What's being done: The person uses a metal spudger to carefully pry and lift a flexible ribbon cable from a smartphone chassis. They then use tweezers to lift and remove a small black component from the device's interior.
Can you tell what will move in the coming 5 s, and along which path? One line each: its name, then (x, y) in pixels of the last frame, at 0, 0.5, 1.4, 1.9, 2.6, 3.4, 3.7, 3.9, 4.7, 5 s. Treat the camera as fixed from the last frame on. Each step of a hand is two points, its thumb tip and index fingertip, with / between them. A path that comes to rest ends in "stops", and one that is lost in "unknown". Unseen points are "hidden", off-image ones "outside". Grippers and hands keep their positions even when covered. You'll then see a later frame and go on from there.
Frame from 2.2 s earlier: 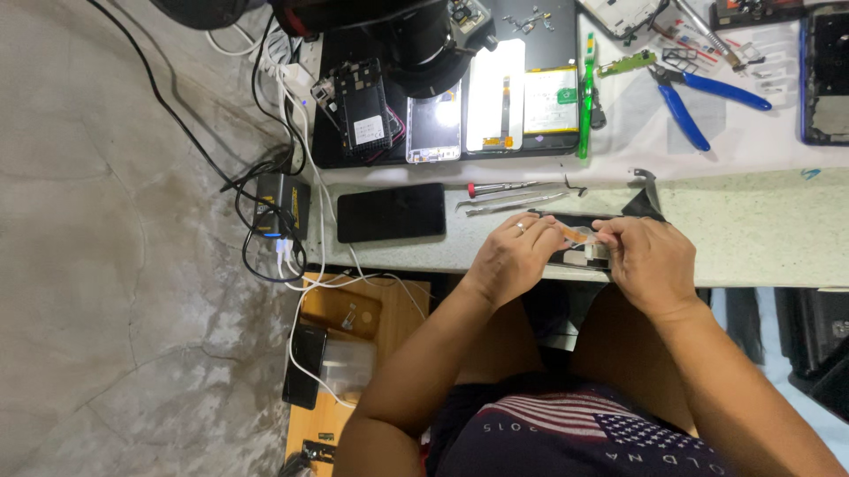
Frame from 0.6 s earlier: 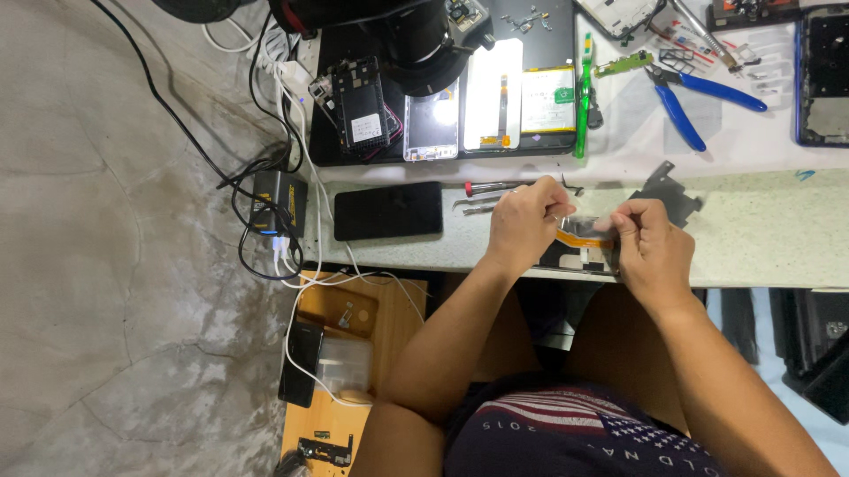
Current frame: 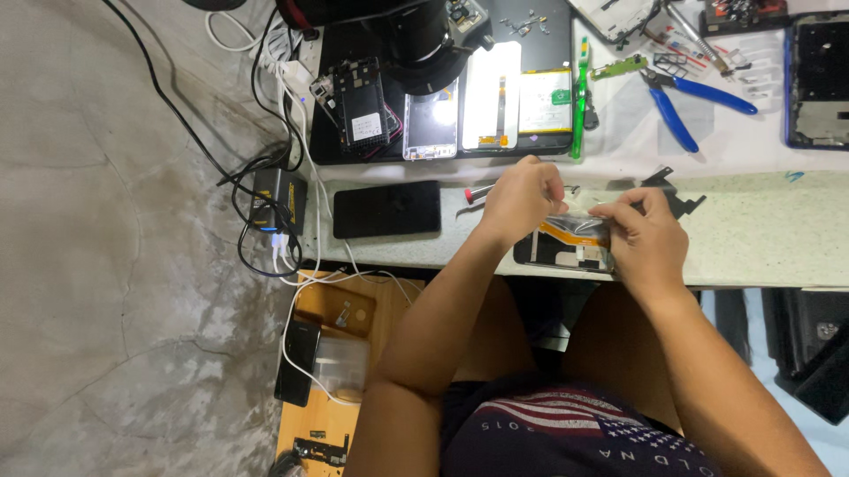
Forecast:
opened smartphone chassis: (584, 248) (580, 243) (579, 238) (570, 237) (576, 240) (577, 239) (578, 239) (578, 239) (572, 248) (576, 256)
orange ribbon cable: (572, 238) (566, 235) (570, 231) (544, 214) (540, 214) (521, 208) (512, 203) (508, 199) (506, 232) hidden
left hand: (565, 210)/(556, 199) (547, 193)/(557, 184) (530, 250)/(532, 241) (614, 242)/(593, 209) (592, 233)/(581, 224) (498, 187)/(503, 197) (479, 181)/(485, 189) (468, 180)/(477, 184) (479, 188)/(483, 187) (557, 248)/(540, 219)
right hand: (613, 221)/(598, 210) (597, 238)/(573, 211) (592, 220)/(576, 204) (597, 218)/(572, 203) (595, 221)/(580, 205) (615, 233)/(578, 209) (615, 231)/(580, 207) (603, 218)/(584, 205) (598, 239)/(575, 226) (583, 237)/(580, 214)

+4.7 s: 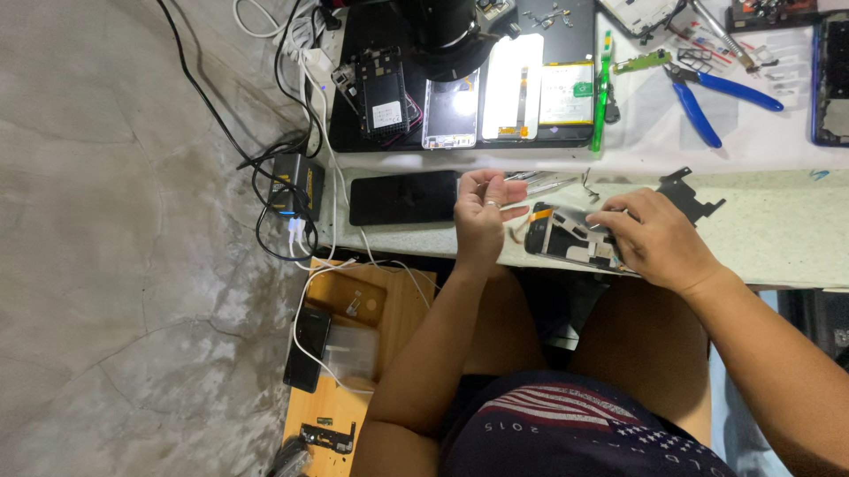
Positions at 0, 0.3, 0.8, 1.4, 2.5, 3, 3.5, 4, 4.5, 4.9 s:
opened smartphone chassis: (590, 240) (595, 248) (593, 233) (599, 236) (598, 230) (598, 229) (597, 229) (604, 235) (615, 238) (627, 237)
orange ribbon cable: (524, 223) hidden hidden hidden hidden hidden hidden (553, 212) (547, 222) (600, 241)
left hand: (499, 178)/(503, 177) (576, 239)/(560, 209) (575, 226)/(559, 192) (572, 224)/(571, 206) (567, 229)/(564, 219) (560, 247)/(561, 234) (562, 250)/(565, 236) (550, 255)/(572, 238) (545, 237)/(548, 215) (577, 245)/(581, 211)
right hand: (617, 233)/(595, 218) (603, 229)/(600, 206) (618, 219)/(635, 206) (628, 225)/(625, 204) (617, 240)/(614, 215) (610, 254)/(611, 247) (608, 260)/(595, 230) (589, 266)/(577, 241) (569, 251)/(588, 232) (584, 227)/(587, 214)

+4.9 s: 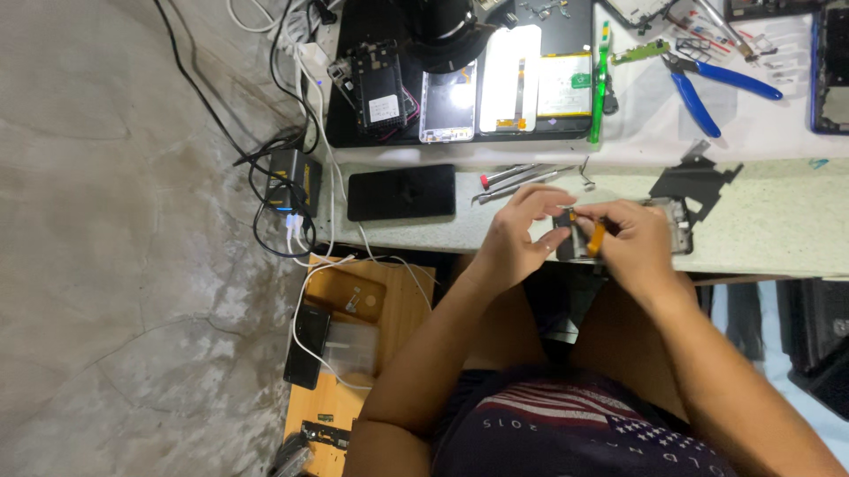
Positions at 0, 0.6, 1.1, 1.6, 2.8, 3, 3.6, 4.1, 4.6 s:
opened smartphone chassis: (622, 231) (650, 217) (643, 202) (642, 208) (645, 213) (645, 211) (639, 213) (636, 218) (644, 219)
orange ribbon cable: (596, 235) (635, 243) (628, 214) (625, 220) (626, 229) (626, 228) (621, 229) (630, 233) (631, 239)
metal tweezers: (511, 183) (511, 183) (511, 183) (520, 148) (549, 154) (538, 142) (546, 131) (553, 177) (554, 178)
left hand: (572, 239)/(576, 205) (610, 273)/(597, 214) (593, 247)/(572, 186) (513, 193)/(514, 190) (517, 175)/(509, 178) (504, 169)/(502, 173) (520, 168)/(524, 142) (538, 205)/(534, 195) (544, 218)/(538, 211)
right hand: (579, 221)/(582, 208) (622, 228)/(613, 215) (616, 202)/(616, 190) (619, 205)/(619, 194) (620, 214)/(619, 204) (620, 214)/(619, 204) (617, 214)/(615, 205) (615, 223)/(612, 210) (621, 226)/(617, 213)

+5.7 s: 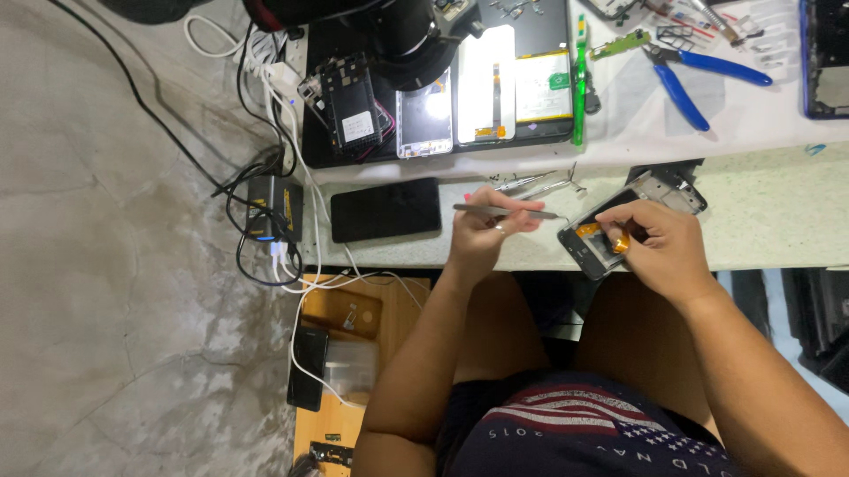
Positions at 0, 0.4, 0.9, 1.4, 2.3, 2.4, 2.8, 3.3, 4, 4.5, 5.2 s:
opened smartphone chassis: (631, 223) (633, 223) (635, 222) (635, 224) (634, 225) (635, 223) (635, 224) (634, 219) (633, 219) (615, 216) (636, 214)
orange ribbon cable: (620, 242) (621, 242) (623, 240) (623, 242) (620, 242) (620, 242) (621, 242) (620, 239) (620, 238) (594, 220) (616, 213)
metal tweezers: (511, 212) (527, 195) (523, 209) (531, 224) (538, 230) (527, 213) (522, 205) (507, 258) (549, 301) (518, 276) (515, 259)
left hand: (522, 210)/(515, 207) (537, 198)/(528, 185) (541, 214)/(528, 202) (553, 225)/(534, 211) (556, 233)/(539, 219) (547, 211)/(527, 201) (529, 198)/(519, 189) (529, 255)/(516, 250) (573, 298)/(562, 288) (533, 277)/(530, 266) (544, 250)/(542, 244)
right hand: (615, 230)/(604, 217) (615, 230)/(606, 217) (614, 230)/(607, 217) (616, 233)/(607, 218) (620, 233)/(606, 217) (616, 229)/(607, 216) (615, 230)/(608, 216) (614, 226)/(606, 213) (616, 228)/(605, 213) (590, 210)/(581, 194) (611, 200)/(610, 190)

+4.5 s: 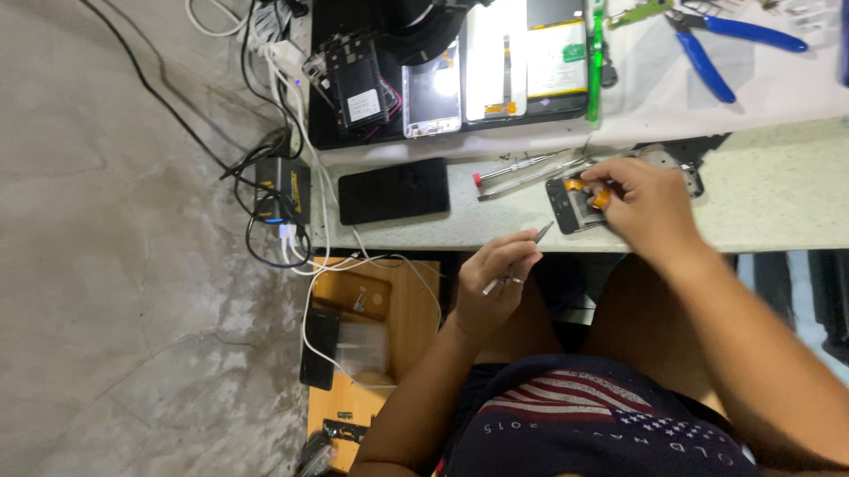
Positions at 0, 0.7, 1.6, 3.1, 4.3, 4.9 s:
opened smartphone chassis: (622, 193) (646, 191) stops
orange ribbon cable: (600, 197) (624, 190) stops
metal tweezers: (519, 257) (516, 240) (540, 254) (549, 272) (515, 153) (515, 153)
left hand: (534, 258)/(531, 246) (547, 230)/(544, 223) (558, 247)/(562, 241) (566, 258)/(546, 273) (532, 191)/(519, 191) (519, 183)/(524, 179)
right hand: (596, 188)/(587, 170) (619, 176)/(618, 165) (616, 178)/(617, 170) (615, 183)/(617, 173) (617, 180)/(618, 167) (614, 181)/(614, 166)

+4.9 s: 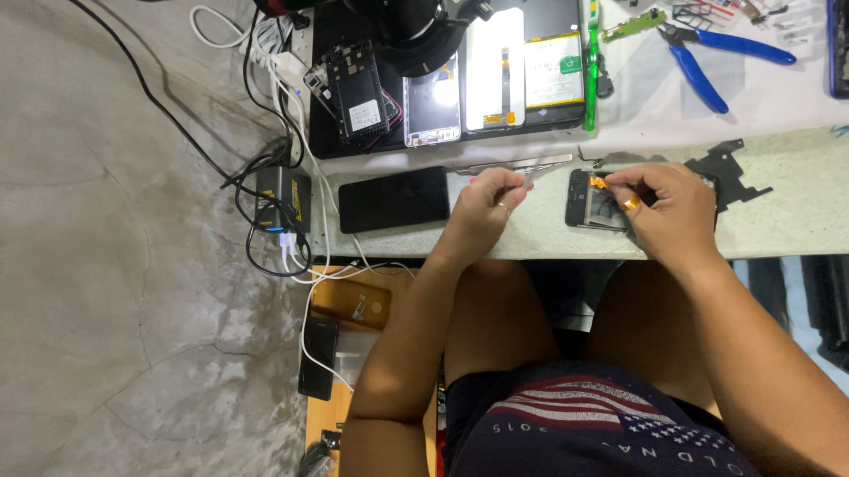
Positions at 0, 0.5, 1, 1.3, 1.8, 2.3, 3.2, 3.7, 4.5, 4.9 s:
orange ribbon cable: (629, 201) (633, 195) (630, 199) (627, 201) (624, 207) (624, 206) (628, 212) (605, 179) (629, 214) (629, 214)
metal spudger: (528, 178) (512, 200) (539, 228) (541, 229) (545, 241) (552, 243) (575, 201) (566, 218) (552, 243) (547, 238)
left hand: (522, 194)/(527, 189) (544, 209)/(524, 190) (563, 233)/(542, 227) (564, 230)/(547, 222) (562, 235)/(554, 233) (569, 234)/(558, 229) (578, 205)/(574, 202) (626, 212)/(624, 191) (563, 234)/(553, 230) (565, 232)/(554, 232)

